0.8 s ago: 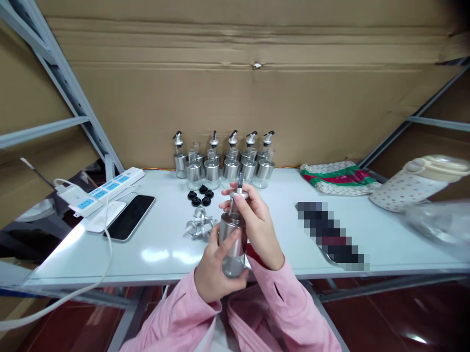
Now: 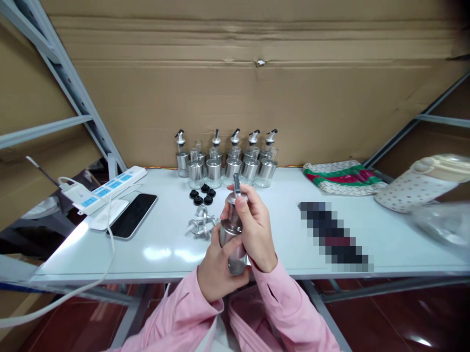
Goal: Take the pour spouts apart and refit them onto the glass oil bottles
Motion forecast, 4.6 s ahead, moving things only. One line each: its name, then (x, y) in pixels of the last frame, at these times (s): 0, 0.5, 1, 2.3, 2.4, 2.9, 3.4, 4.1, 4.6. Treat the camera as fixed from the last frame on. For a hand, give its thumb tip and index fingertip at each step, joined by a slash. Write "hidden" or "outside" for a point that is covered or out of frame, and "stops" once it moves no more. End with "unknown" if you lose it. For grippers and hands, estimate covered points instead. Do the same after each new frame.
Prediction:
glass oil bottle with steel sleeve: (233, 242) (235, 244) (228, 237) (178, 172) stops
silver pour spout body: (237, 197) (241, 190) (268, 207) (178, 151) (179, 155) (222, 212) (212, 220) (218, 237) (221, 239)
black spout lever: (236, 183) (246, 180) (259, 205) (178, 157) (175, 155) (216, 206) (217, 214) (224, 231) (227, 230)
black rubber spout stopper: hidden (239, 201) hidden hidden hidden hidden hidden hidden (217, 248)
left hand: (242, 265)/(245, 235) (243, 265)/(247, 238) (243, 262)/(228, 234) (209, 252)/(188, 244) (209, 249)/(187, 239) (217, 233)/(215, 219) (210, 225)/(212, 224) (219, 241)/(223, 239) (224, 245)/(224, 246)
right hand: (236, 195)/(228, 190) (251, 188)/(235, 194) (240, 203)/(249, 199) (179, 155)/(176, 152) (180, 155)/(179, 152) (215, 216)/(214, 212) (211, 225)/(213, 209) (213, 247)/(225, 227) (217, 245)/(231, 228)

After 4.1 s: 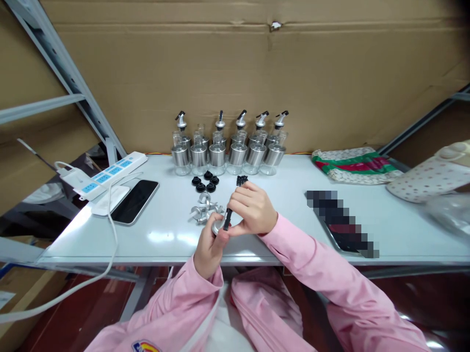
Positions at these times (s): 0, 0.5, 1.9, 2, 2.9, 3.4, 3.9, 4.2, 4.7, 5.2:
black spout lever: (228, 219) (231, 217) (252, 183) (252, 183) (241, 182) (241, 182) (247, 184) (246, 183) (242, 183) (241, 185)
left hand: (223, 229)/(226, 227) (228, 232)/(228, 233) (217, 235)/(224, 227) stops
right hand: (216, 235)/(228, 215) (221, 233)/(235, 216) (259, 183)/(250, 182) (258, 183)/(249, 182) (243, 180)/(233, 181) (244, 182)/(232, 184) (252, 184)/(246, 183) (250, 182)/(247, 183) (243, 178)/(232, 181) (244, 180)/(236, 184)

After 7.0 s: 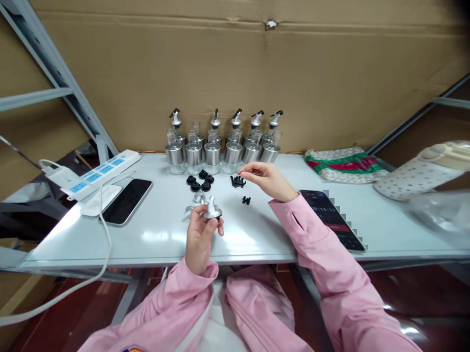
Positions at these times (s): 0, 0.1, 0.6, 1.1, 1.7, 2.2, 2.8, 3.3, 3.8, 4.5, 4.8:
small black spout tip cap: (239, 175) (241, 181) (245, 195) (245, 195) (243, 196) (241, 198) stops
right hand: (239, 175)/(238, 177) (242, 181)/(241, 185) (249, 193)/(244, 196) (252, 194)/(244, 197) (249, 197)/(241, 196) (254, 191)/(243, 196) (252, 197)/(243, 198) (250, 197)/(244, 197) (253, 206)/(241, 199) (248, 205)/(240, 199) (242, 207)/(238, 199)

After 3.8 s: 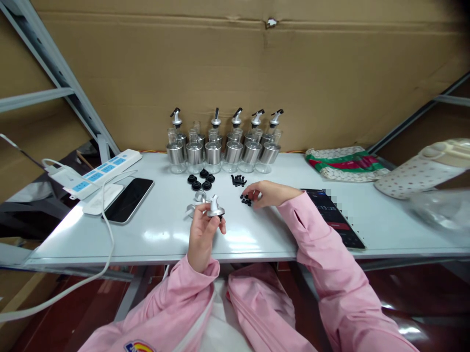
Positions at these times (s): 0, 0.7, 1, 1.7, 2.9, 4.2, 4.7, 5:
silver pour spout body: (215, 208) (215, 208) (215, 208) (217, 209) (228, 201) (250, 185) (247, 188) (239, 188)
black rubber spout stopper: (220, 216) (219, 216) (219, 216) (220, 218) (222, 201) (193, 165) (200, 174) (199, 174)
left hand: (217, 215)/(212, 209) (218, 215)/(213, 209) (219, 215)/(213, 209) (219, 215)/(217, 208) (222, 197)/(219, 204) (193, 167)/(194, 162) (198, 177)/(203, 176) (199, 176)/(202, 176)
right hand: (254, 205)/(242, 197) (249, 204)/(241, 197) (243, 205)/(238, 197) (239, 194)/(239, 193) (234, 206)/(227, 207) (256, 183)/(257, 196) (253, 187)/(249, 198) (244, 193)/(238, 196)

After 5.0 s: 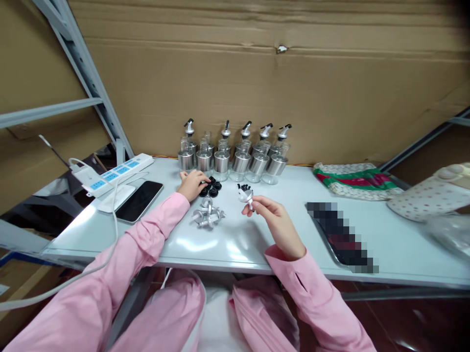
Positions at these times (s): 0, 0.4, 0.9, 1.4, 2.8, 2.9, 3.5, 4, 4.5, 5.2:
silver pour spout body: (246, 197) (245, 201) (234, 216) (227, 211) (221, 210) stops
glass oil bottle with steel sleeve: (277, 151) (277, 151) (277, 151) (277, 151) (279, 152) (281, 154) (257, 231) (227, 243) (227, 242) (231, 238)
silver pour spout with black lever: (283, 131) (283, 131) (283, 131) (283, 131) (285, 131) (297, 125) (278, 190) (236, 213) (237, 203) (270, 223)
left hand: (207, 183)/(210, 183) (207, 183)/(207, 184) (200, 181)/(206, 183) (214, 238)/(223, 204) (231, 296)/(254, 259) (232, 294)/(254, 259) (232, 275)/(244, 215) (232, 271)/(248, 242) (233, 270)/(247, 246) (235, 275)/(252, 235)
right hand: (251, 202)/(244, 205) (247, 203)/(241, 204) (239, 216)/(240, 219) (231, 225)/(228, 216) (274, 136)/(281, 138) (286, 128)/(291, 131) (280, 199)/(272, 194) (235, 227)/(225, 216) (236, 213)/(229, 211) (234, 227)/(273, 220)

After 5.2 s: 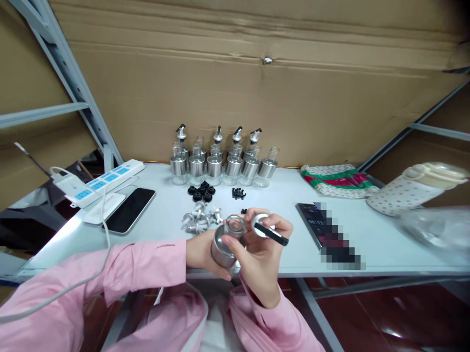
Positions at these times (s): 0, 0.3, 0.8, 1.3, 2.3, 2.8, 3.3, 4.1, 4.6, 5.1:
glass oil bottle with steel sleeve: (227, 244) (253, 213) (274, 174) (266, 172) stops
silver pour spout with black lever: (265, 228) (305, 182) (294, 150) (279, 158) (252, 203) (233, 236) (219, 244) stops
left hand: (232, 282)/(248, 240) (233, 259)/(239, 227) (234, 251)/(237, 238) (235, 253)/(236, 245) (234, 251)/(237, 241) (236, 253)/(229, 236) (229, 267)/(218, 260) (228, 268)/(224, 263) (232, 265)/(222, 258) (233, 274)/(217, 256)
right hand: (230, 233)/(267, 224) (268, 181)/(307, 178) (284, 157)/(296, 148) (269, 161)/(281, 154) unknown

